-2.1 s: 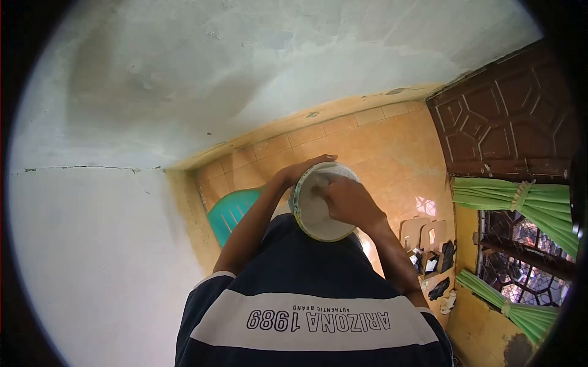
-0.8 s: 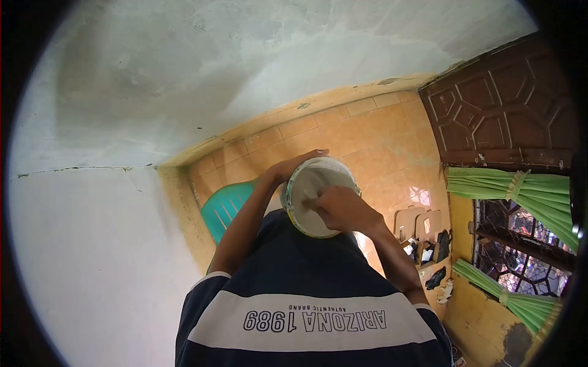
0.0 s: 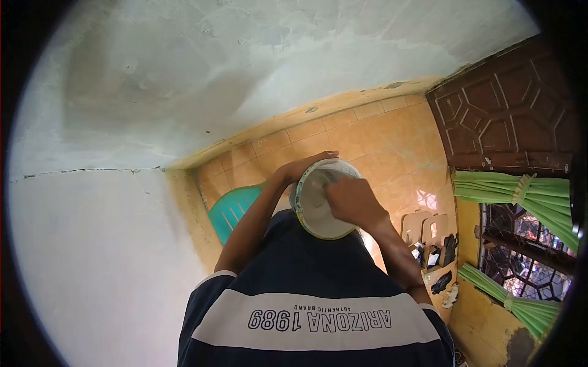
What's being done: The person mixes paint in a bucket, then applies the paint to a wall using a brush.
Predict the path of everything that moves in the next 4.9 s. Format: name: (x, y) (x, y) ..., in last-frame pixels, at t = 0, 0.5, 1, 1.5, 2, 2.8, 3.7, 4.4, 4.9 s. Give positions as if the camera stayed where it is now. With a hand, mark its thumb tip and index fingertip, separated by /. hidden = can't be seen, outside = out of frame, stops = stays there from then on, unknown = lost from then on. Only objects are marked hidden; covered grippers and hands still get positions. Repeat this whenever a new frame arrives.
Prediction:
white paint bucket: (329, 199) (330, 195) (330, 192) (330, 192) (359, 195) (436, 191) (470, 182) (492, 152) (501, 135)
paint brush: (326, 183) (318, 193) (332, 191) (340, 170) (359, 181) (451, 181) (482, 185) (497, 148) (509, 136)
left hand: (330, 160)/(338, 157) (329, 157)/(337, 153) (329, 162)/(339, 152) (329, 165)/(342, 152) (371, 161)/(378, 159) (445, 172)/(448, 167) (479, 165)/(477, 168) (497, 139)/(495, 143) (502, 123)/(500, 119)
right hand: (336, 199)/(335, 198) (330, 211)/(330, 208) (348, 199)/(347, 198) (347, 183)/(346, 182) (366, 190)/(365, 189) (453, 189)/(451, 189) (484, 188)/(483, 191) (499, 152)/(498, 154) (513, 140)/(511, 141)

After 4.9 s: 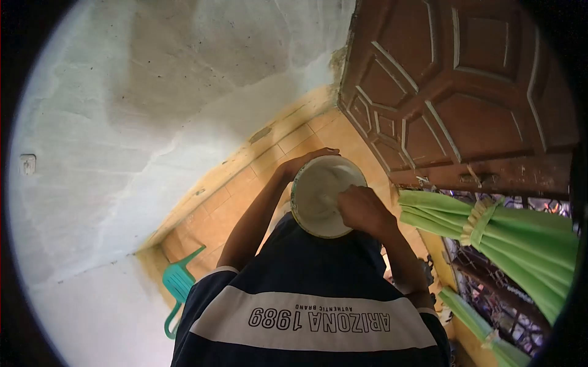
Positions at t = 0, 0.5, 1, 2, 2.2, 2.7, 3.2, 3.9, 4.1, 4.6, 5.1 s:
white paint bucket: (328, 196) (357, 182) (364, 175) (369, 171) (372, 172) (368, 172) (340, 159) (286, 149) (280, 145) (273, 141) (271, 134)
paint brush: (331, 201) (365, 164) (366, 151) (369, 163) (365, 168) (367, 165) (345, 145) (279, 138) (272, 137) (261, 130) (264, 121)
left hand: (326, 170)/(338, 155) (353, 160)/(360, 142) (361, 155)/(365, 134) (361, 150)/(363, 132) (366, 150)/(367, 131) (358, 148)/(362, 133) (332, 134)/(337, 119) (282, 123)/(294, 114) (275, 120)/(287, 110) (268, 110)/(281, 105) (266, 106)/(278, 100)
right hand: (343, 207)/(345, 206) (376, 173)/(373, 173) (375, 164)/(373, 161) (384, 176)/(381, 173) (377, 184)/(374, 181) (383, 177)/(378, 173) (356, 147)/(356, 146) (284, 147)/(282, 145) (282, 142)/(281, 140) (266, 138)/(258, 130) (270, 129)/(263, 123)

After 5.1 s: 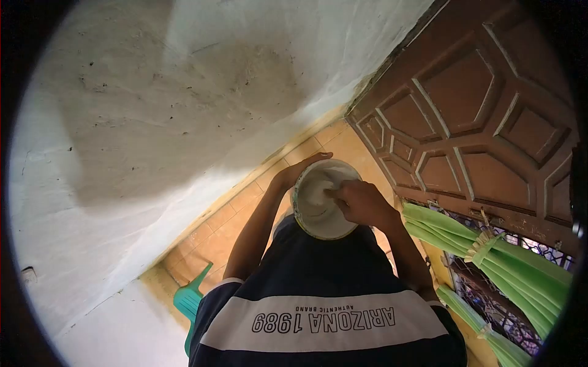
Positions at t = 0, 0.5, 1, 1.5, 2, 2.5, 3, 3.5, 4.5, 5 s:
white paint bucket: (328, 199) (329, 195) (330, 193) (327, 194) (322, 189) (323, 198) (325, 202) (340, 213) (331, 299) (286, 334)
paint brush: (328, 192) (326, 188) (333, 190) (330, 193) (324, 188) (319, 201) (320, 203) (338, 222) (326, 311) (285, 350)
left hand: (322, 167)/(331, 156) (323, 164)/(332, 154) (324, 161)/(332, 151) (319, 163)/(326, 151) (311, 160)/(316, 143) (319, 167)/(327, 153) (321, 170)/(329, 156) (325, 180)/(328, 168) (308, 297)/(303, 279) (266, 339)/(258, 327)
right hand: (338, 204)/(326, 194) (338, 200)/(333, 194) (336, 195)/(340, 191) (336, 196)/(339, 194) (348, 197)/(342, 189) (330, 208)/(331, 203) (331, 210)/(333, 206) (350, 221)/(350, 217) (336, 307)/(337, 304) (289, 348)/(289, 345)

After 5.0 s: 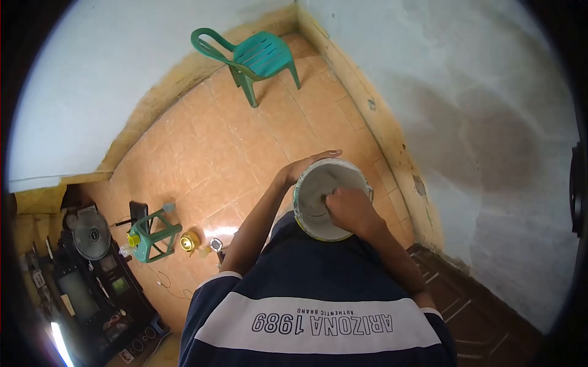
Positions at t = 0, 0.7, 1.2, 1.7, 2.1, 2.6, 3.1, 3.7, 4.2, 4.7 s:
white paint bucket: (332, 199) (298, 92) (295, 55) (280, 11) (266, 4) outside outside outside outside hidden
paint brush: (322, 199) (296, 70) (294, 39) (276, 9) (260, 2) outside outside outside outside hidden
left hand: (331, 169)/(341, 160) (291, 63)/(298, 65) (284, 32)/(291, 42) outside/(282, 2) outside outside outside outside outside unknown
right hand: (336, 210)/(338, 210) (311, 70)/(310, 73) (308, 37)/(310, 40) (288, 6)/(289, 9) outside/(270, 3) outside outside outside outside unknown

